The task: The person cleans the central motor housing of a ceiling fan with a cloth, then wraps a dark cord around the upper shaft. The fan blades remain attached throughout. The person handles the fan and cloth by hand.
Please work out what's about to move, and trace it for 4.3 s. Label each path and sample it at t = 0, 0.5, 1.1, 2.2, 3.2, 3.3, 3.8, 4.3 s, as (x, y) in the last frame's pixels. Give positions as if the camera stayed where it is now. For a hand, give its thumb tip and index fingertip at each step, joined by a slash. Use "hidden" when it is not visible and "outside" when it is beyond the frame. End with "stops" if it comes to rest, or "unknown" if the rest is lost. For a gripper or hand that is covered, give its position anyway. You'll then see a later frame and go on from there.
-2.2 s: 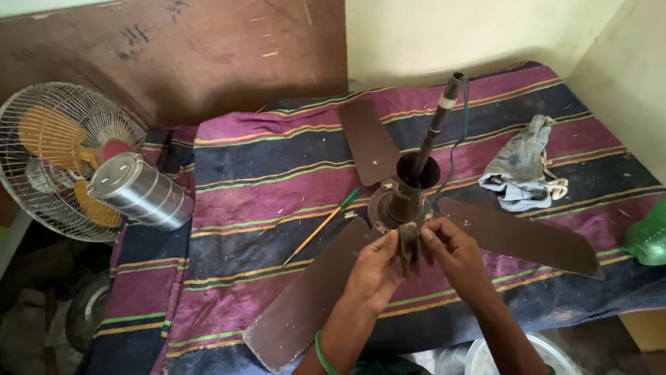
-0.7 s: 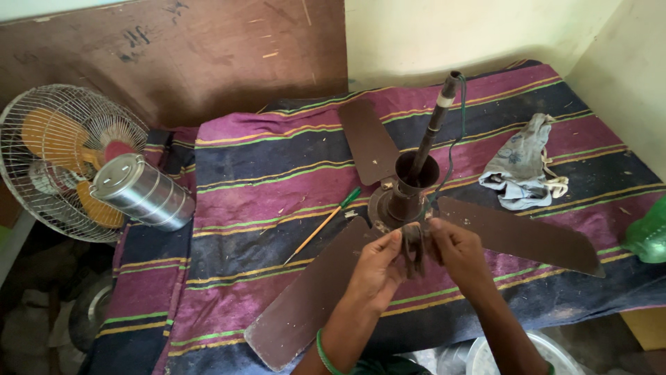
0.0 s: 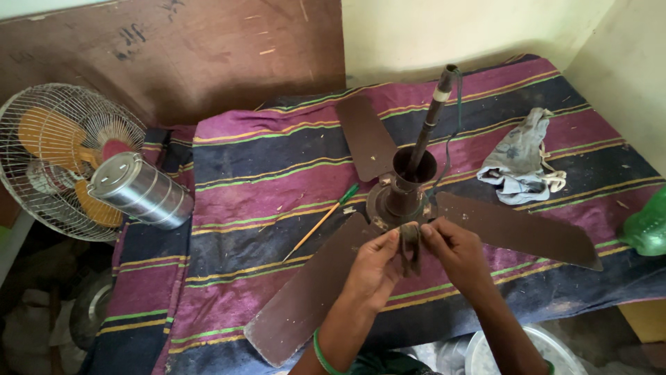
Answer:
right hand: (427, 229)/(427, 240) (423, 245)/(419, 228) (432, 226)/(422, 239) (431, 223)/(430, 250) (433, 236)/(427, 227) (428, 245)/(424, 231) (432, 231)/(419, 242) (424, 245)/(424, 235)

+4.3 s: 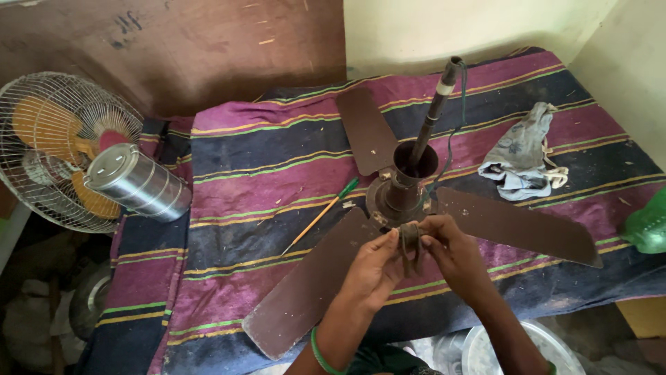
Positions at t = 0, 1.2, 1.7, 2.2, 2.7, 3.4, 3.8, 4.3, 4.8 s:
left hand: (391, 232)/(414, 230) (405, 232)/(421, 231) (415, 238)/(416, 223) (403, 238)/(417, 249) (416, 240)/(412, 229) (400, 234)/(413, 248) (413, 236)/(414, 231) (404, 233)/(414, 243) (411, 231)/(415, 236)
right hand: (425, 239)/(425, 228) (422, 237)/(423, 228) (425, 228)/(420, 237) (418, 252)/(419, 235) (425, 233)/(423, 245) (417, 249)/(414, 234) (423, 234)/(417, 228) (416, 247)/(421, 236) (420, 233)/(418, 234)

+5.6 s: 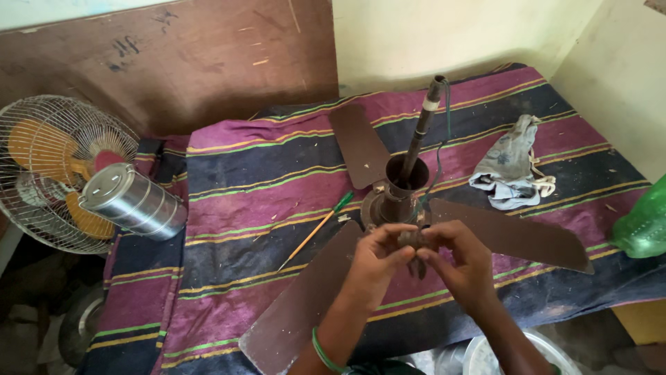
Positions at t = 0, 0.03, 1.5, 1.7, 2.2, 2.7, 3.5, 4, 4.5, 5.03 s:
dark metal fan shackle clamp with rubber roller: (414, 248) (412, 245) (406, 245) (412, 253) (408, 252) (417, 256) (423, 256) (414, 241) (424, 228) (428, 227)
left hand: (412, 250)/(415, 230) (413, 251)/(414, 229) (390, 234)/(406, 242) (401, 237)/(409, 247) (395, 235)/(408, 244) (408, 242)/(414, 243) (416, 240)/(418, 240) (408, 233)/(403, 223) (412, 233)/(407, 210) (409, 240)/(417, 227)
right hand: (422, 255)/(429, 234) (423, 254)/(428, 233) (417, 240)/(416, 232) (421, 243)/(415, 234) (419, 247)/(414, 237) (424, 243)/(416, 241) (435, 240)/(424, 242) (410, 250)/(406, 234) (429, 244)/(427, 222) (439, 229)/(427, 219)

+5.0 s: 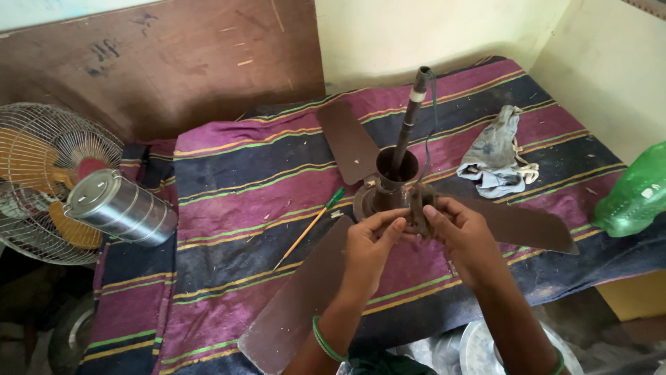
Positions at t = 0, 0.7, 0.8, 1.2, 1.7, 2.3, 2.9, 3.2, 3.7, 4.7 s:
dark metal fan shackle clamp with rubber roller: (421, 210) (431, 219) (430, 218) (424, 234) (424, 230) (422, 229) (419, 228) (416, 225) (414, 222) (409, 219)
left hand: (404, 224)/(411, 212) (426, 258)/(419, 222) (427, 248)/(419, 220) (420, 225)/(432, 219) (415, 214)/(430, 220) (413, 213)/(422, 220) (426, 227)/(420, 211) (415, 216)/(419, 207) (416, 213)/(416, 203) (413, 213)/(415, 201)
right hand: (432, 211)/(420, 203) (445, 195)/(447, 217) (440, 197)/(443, 217) (431, 204)/(430, 219) (432, 209)/(442, 220) (430, 215)/(434, 203) (429, 209)/(427, 207) (437, 212)/(433, 197) (437, 203)/(428, 196) (427, 215)/(422, 203)

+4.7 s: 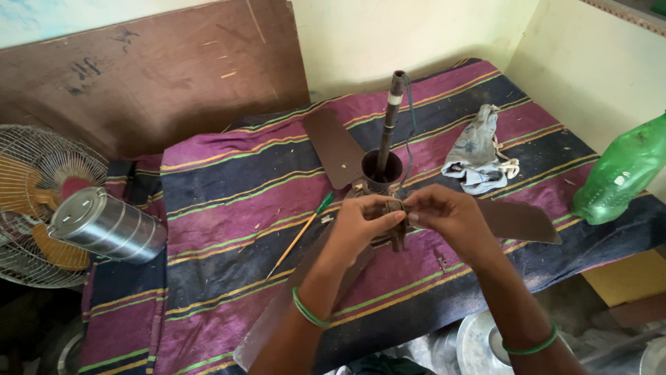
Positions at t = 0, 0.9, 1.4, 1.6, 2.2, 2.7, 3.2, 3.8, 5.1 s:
dark metal fan shackle clamp with rubber roller: (395, 221) (400, 199) (397, 205) (401, 206) (397, 210) (398, 209) (407, 185) (406, 175) (400, 53)
left hand: (398, 214)/(400, 203) (401, 191)/(402, 176) (396, 198)/(397, 188) (393, 198)/(397, 195) (385, 197)/(391, 205) (388, 197)/(391, 199) (410, 188)/(411, 162) (403, 193)/(402, 169) (399, 70)/(392, 50)
right hand: (413, 215)/(408, 204) (413, 215)/(411, 196) (425, 190)/(418, 177) (417, 188)/(405, 184) (407, 197)/(399, 194) (418, 196)/(410, 185) (414, 205)/(409, 187) (411, 195)/(405, 176) (401, 74)/(402, 68)

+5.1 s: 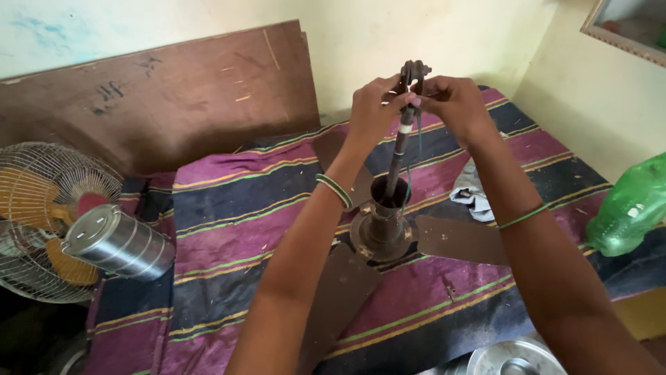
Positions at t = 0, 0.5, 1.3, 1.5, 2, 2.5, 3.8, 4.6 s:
dark metal fan shackle clamp with rubber roller: (413, 80) (414, 79) (396, 221) (402, 230) (412, 235) (409, 234) (381, 223) (407, 213)
left hand: (412, 96)/(406, 77) (413, 94)/(404, 69) (391, 218)/(398, 214) (398, 225)/(404, 225) (402, 221)/(411, 225) (402, 221)/(409, 227) (378, 216)/(385, 219) (401, 201)/(409, 207)
right hand: (414, 101)/(415, 95) (416, 101)/(418, 97) (407, 238)/(409, 219) (413, 219)/(414, 227) (415, 217)/(415, 217) (416, 214)/(413, 216) (393, 210)/(391, 209) (417, 195)/(414, 194)

